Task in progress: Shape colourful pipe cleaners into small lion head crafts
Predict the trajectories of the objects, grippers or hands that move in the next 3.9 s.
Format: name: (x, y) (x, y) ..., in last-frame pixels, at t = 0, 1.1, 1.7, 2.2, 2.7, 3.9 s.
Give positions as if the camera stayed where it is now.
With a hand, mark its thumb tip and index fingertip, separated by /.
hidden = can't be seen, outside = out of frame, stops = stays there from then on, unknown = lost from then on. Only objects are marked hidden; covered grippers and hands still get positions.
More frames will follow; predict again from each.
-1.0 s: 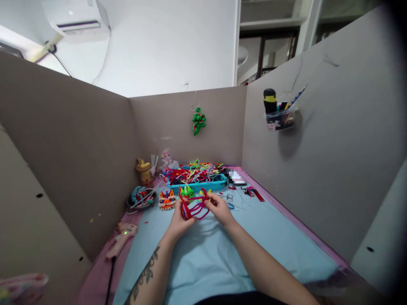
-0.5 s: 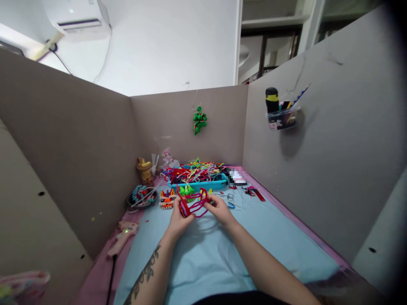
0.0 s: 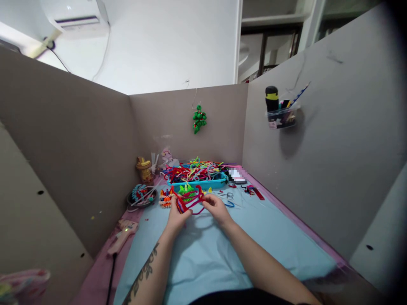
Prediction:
left hand: (191, 210)/(183, 198) (192, 213)/(185, 201) (194, 216)/(188, 202) (191, 214)/(190, 201) (192, 214)/(189, 199) (193, 210)/(191, 204)

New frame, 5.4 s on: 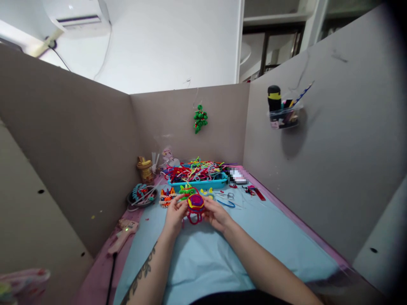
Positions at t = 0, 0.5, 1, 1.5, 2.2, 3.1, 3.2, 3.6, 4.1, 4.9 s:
red pipe cleaner frame with purple and yellow coil: (195, 204) (196, 208) (199, 202) (206, 193) (205, 195) (207, 195) (208, 195) (208, 197) (204, 209) (199, 213)
orange and red pipe cleaner lion head: (167, 198) (167, 198) (167, 198) (167, 198) (174, 194) (194, 194) (194, 194) (195, 197) (203, 192) (200, 197)
left hand: (189, 202)/(184, 196) (189, 201)/(191, 201) (191, 203)/(190, 198) (161, 201)/(155, 198) (179, 199)/(163, 186) (196, 198)/(184, 189) (198, 200)/(184, 190) (200, 203)/(185, 188) (195, 200)/(183, 185) (192, 199)/(191, 190)
right hand: (202, 202)/(200, 199) (202, 205)/(200, 204) (207, 199)/(206, 199) (212, 197)/(215, 190) (209, 199)/(211, 192) (202, 202)/(206, 200) (201, 203)/(204, 200) (201, 204)/(203, 201) (210, 199)/(212, 194) (204, 208)/(204, 201)

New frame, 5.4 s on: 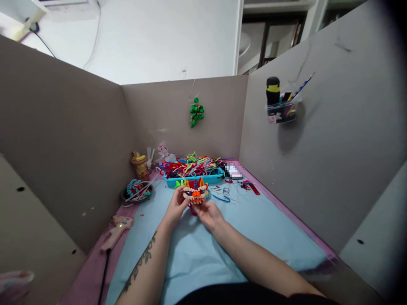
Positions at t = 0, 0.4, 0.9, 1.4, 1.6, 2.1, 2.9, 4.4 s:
red pipe cleaner frame with purple and yellow coil: (194, 209) (194, 208) (203, 193) (197, 197) (199, 195) (199, 191) (203, 191) (205, 188)
orange and red pipe cleaner lion head: (195, 193) (196, 191) (190, 191) (184, 193) (186, 194) (184, 193) (186, 193) (193, 192)
left hand: (190, 197)/(186, 188) (185, 195)/(185, 187) (187, 196)/(182, 185) (189, 199)/(180, 185) (191, 199)/(181, 186) (190, 197)/(179, 187) (191, 202)/(178, 186) (180, 193)/(183, 185)
right hand: (199, 201)/(200, 194) (209, 196)/(202, 195) (198, 199)/(200, 196) (195, 202)/(200, 202) (196, 201)/(200, 200) (197, 200)/(202, 200) stops

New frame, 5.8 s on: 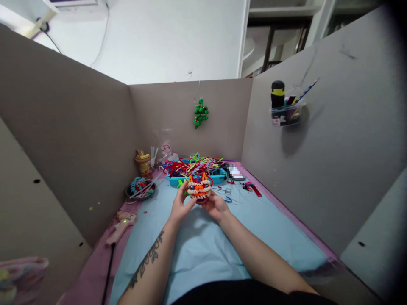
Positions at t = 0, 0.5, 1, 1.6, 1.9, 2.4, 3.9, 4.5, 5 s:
red pipe cleaner frame with purple and yellow coil: (202, 202) (203, 191) (202, 194) (202, 193) (202, 193) (207, 189) hidden hidden hidden
orange and red pipe cleaner lion head: (199, 189) (191, 191) (190, 191) (189, 192) (191, 192) (195, 192) (199, 192) (197, 194) (196, 194)
left hand: (194, 198)/(187, 182) (193, 196)/(185, 184) (194, 196)/(184, 183) (192, 193)/(184, 186) (194, 194)/(185, 186) (198, 197)/(188, 185) (193, 198)/(193, 191) stops
right hand: (206, 194)/(205, 187) (199, 197)/(198, 195) (198, 197)/(197, 195) (199, 196)/(198, 194) (199, 196)/(198, 196) (202, 193)/(202, 193) (206, 194)/(203, 192) (204, 197)/(200, 193) (204, 195)/(199, 192)

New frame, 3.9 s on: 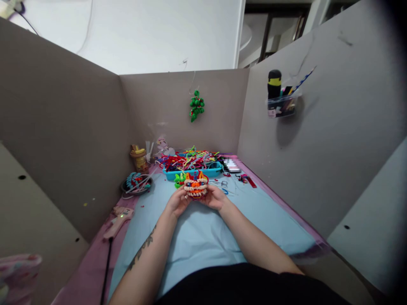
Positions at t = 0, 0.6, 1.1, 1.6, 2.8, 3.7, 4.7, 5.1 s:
red pipe cleaner frame with purple and yellow coil: hidden hidden hidden (206, 180) (206, 181) hidden (201, 181) (197, 185)
orange and red pipe cleaner lion head: (196, 186) (194, 187) (193, 187) (197, 183) (197, 184) (204, 179) (188, 184) (177, 183)
left hand: (190, 191)/(190, 184) (188, 194)/(188, 184) (186, 191)/(187, 184) (186, 186)/(182, 180) (188, 192)/(191, 192) (166, 185)/(169, 185) (194, 189)/(182, 178) (182, 184)/(164, 177)
right hand: (203, 187)/(199, 185) (200, 190)/(197, 186) (200, 188)/(196, 185) (202, 182)/(200, 181) (202, 183)/(200, 182) (209, 180)/(206, 177) (197, 187)/(195, 188) (198, 189)/(197, 187)

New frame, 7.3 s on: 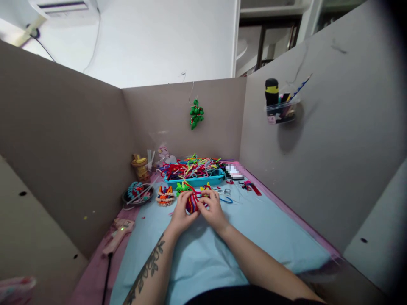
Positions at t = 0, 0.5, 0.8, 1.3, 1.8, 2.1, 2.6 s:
left hand: (197, 210)/(193, 193) (192, 203)/(192, 192) (194, 204)/(192, 194) (194, 207)/(191, 193) (196, 213)/(191, 191) (196, 216)/(193, 191) (193, 213)/(189, 189)

